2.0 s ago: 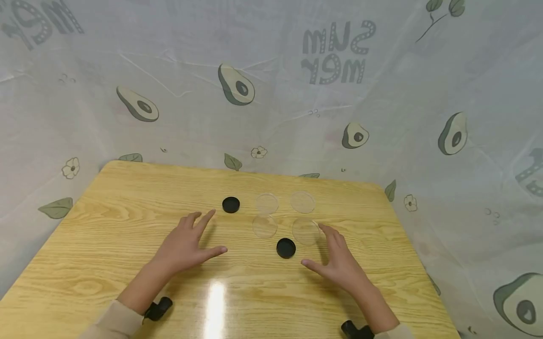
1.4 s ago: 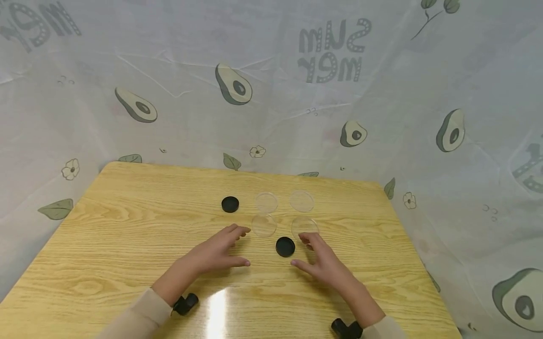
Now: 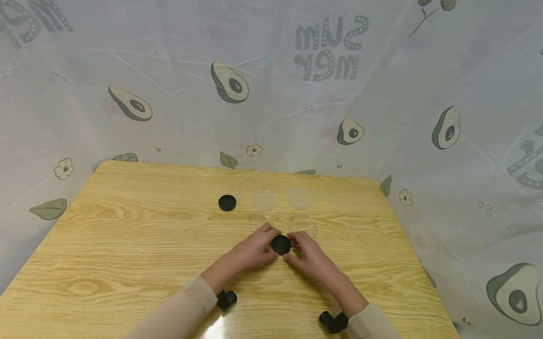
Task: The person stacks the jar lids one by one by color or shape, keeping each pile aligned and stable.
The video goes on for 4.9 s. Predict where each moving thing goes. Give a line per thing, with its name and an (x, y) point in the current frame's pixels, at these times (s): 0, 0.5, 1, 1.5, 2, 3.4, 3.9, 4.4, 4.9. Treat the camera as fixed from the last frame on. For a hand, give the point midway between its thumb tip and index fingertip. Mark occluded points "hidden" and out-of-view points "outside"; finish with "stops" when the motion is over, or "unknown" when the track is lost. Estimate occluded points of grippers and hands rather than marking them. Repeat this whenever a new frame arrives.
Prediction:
black jar lid: (281, 245) (281, 247) (281, 248) (279, 249) (269, 247) (234, 238) (228, 237) (225, 237) (223, 237)
left hand: (284, 244) (286, 248) (286, 249) (284, 250) (274, 247) (238, 239) (233, 237) stops
right hand: (291, 245) (288, 248) (287, 249) (285, 250) (275, 248) (239, 239) (233, 237) stops

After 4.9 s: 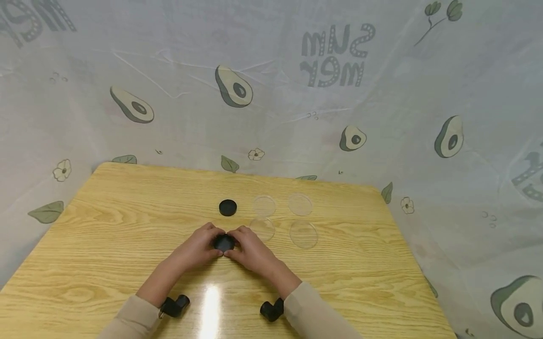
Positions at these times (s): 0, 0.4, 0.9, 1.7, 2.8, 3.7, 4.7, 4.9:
left hand: (229, 243) (229, 244) (230, 244) (229, 226) (229, 212) (229, 207) stops

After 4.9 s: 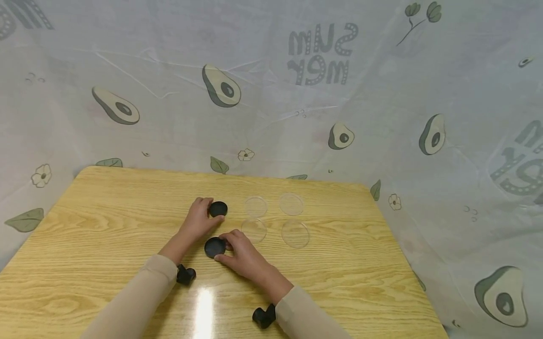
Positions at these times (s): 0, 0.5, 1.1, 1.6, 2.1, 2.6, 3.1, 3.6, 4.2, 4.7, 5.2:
black jar lid: (218, 209) (218, 209) (218, 209) (217, 210) (214, 211) (211, 213) (211, 216) (209, 220) (208, 224) (208, 228) (208, 231)
left hand: (223, 207) (222, 209) (222, 209) (221, 209) (218, 211) (216, 214) (215, 216) (214, 219) (212, 224) (212, 228) (213, 232)

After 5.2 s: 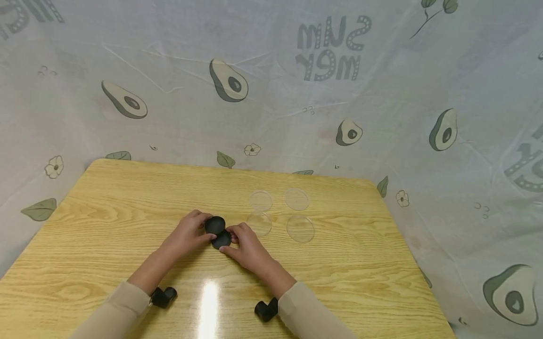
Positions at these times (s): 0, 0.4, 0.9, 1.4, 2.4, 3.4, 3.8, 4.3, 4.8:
black jar lid: (215, 225) (216, 229) (218, 233) (219, 234) (221, 236) stops
left hand: (219, 227) (220, 231) (223, 235) (222, 237) (225, 237) stops

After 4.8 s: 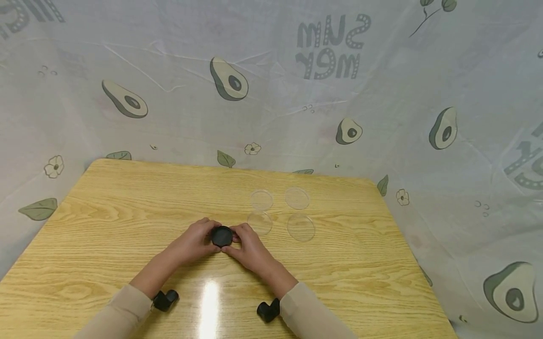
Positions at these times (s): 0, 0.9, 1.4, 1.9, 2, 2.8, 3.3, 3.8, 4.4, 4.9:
right hand: (230, 239) (229, 238) (229, 239) (229, 238) (229, 238) (230, 238) (229, 239) (231, 237) (235, 236) (244, 228)

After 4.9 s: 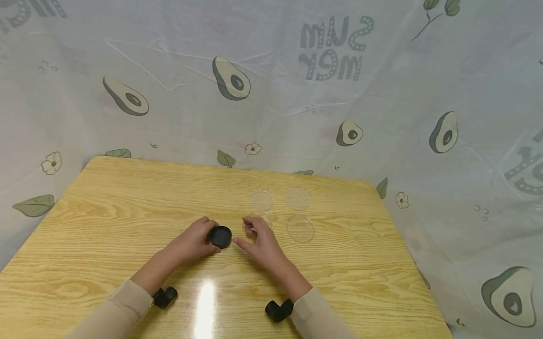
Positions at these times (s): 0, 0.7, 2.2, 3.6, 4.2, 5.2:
right hand: (243, 229) (256, 220) (265, 221) (265, 222) (265, 223) (265, 230)

